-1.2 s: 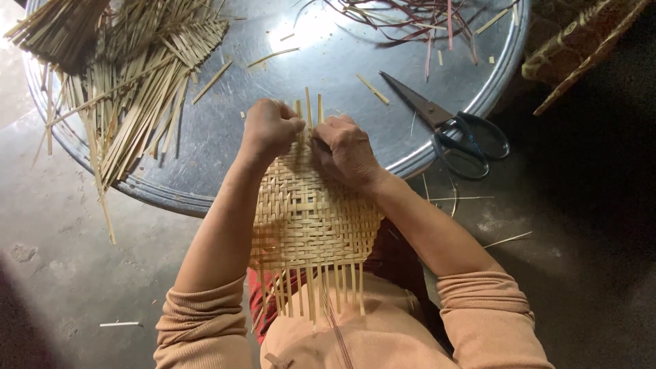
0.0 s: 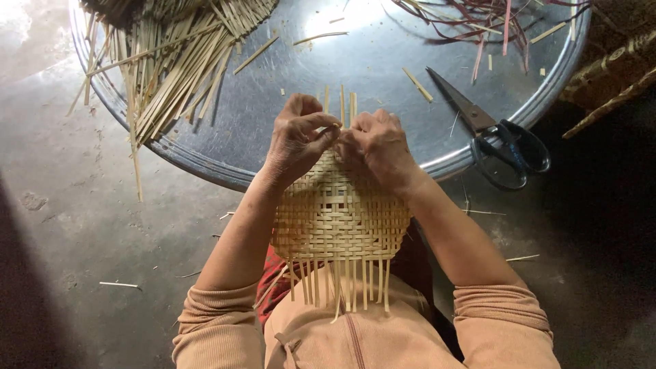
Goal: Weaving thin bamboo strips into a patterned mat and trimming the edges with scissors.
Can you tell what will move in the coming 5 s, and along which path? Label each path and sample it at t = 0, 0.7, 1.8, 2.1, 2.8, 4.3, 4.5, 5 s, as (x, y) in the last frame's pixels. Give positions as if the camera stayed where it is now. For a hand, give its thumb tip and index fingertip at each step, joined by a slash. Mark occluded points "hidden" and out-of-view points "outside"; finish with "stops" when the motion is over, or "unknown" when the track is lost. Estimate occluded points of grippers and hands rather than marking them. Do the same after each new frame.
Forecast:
woven bamboo mat: (338, 205) (337, 203) (338, 206) (340, 199) (345, 197) (344, 199) (347, 199) (350, 199)
large dark-handled scissors: (492, 133) (492, 133) (492, 133) (492, 133) (492, 129) (435, 177) (427, 174) (417, 172)
left hand: (336, 129)/(338, 125) (320, 135)/(311, 144) (342, 130)/(333, 113) (336, 131)/(333, 130) (314, 137)/(319, 144) (339, 125)/(335, 127) (347, 127)/(342, 128) (353, 127)/(352, 129)
right hand: (343, 138)/(352, 141) (344, 143)/(343, 145) (341, 152)/(347, 150) (351, 146)/(353, 142) (488, 160)/(496, 143) (446, 210)/(477, 184) (434, 209)/(469, 181) (419, 200)/(450, 178)

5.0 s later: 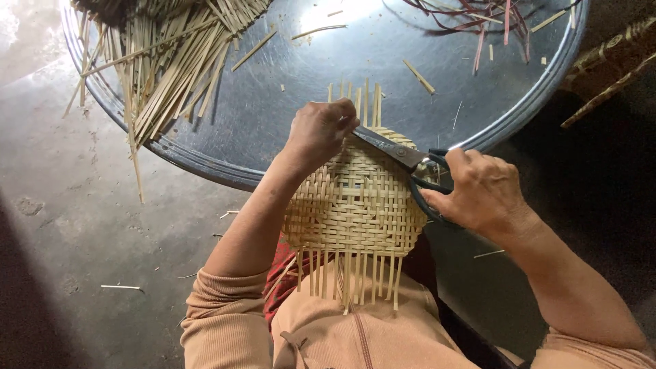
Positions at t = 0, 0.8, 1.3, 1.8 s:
large dark-handled scissors: (420, 164) (421, 162) (440, 152) (482, 128)
small bamboo offcut: hidden hidden (305, 73) (282, 62)
left hand: (355, 121)/(353, 123) (366, 113)/(360, 115) (297, 70)/(300, 71) (335, 126)/(321, 117)
right hand: (423, 193)/(454, 170) (429, 195)/(452, 171) (434, 195)/(470, 158) (469, 162)/(512, 145)

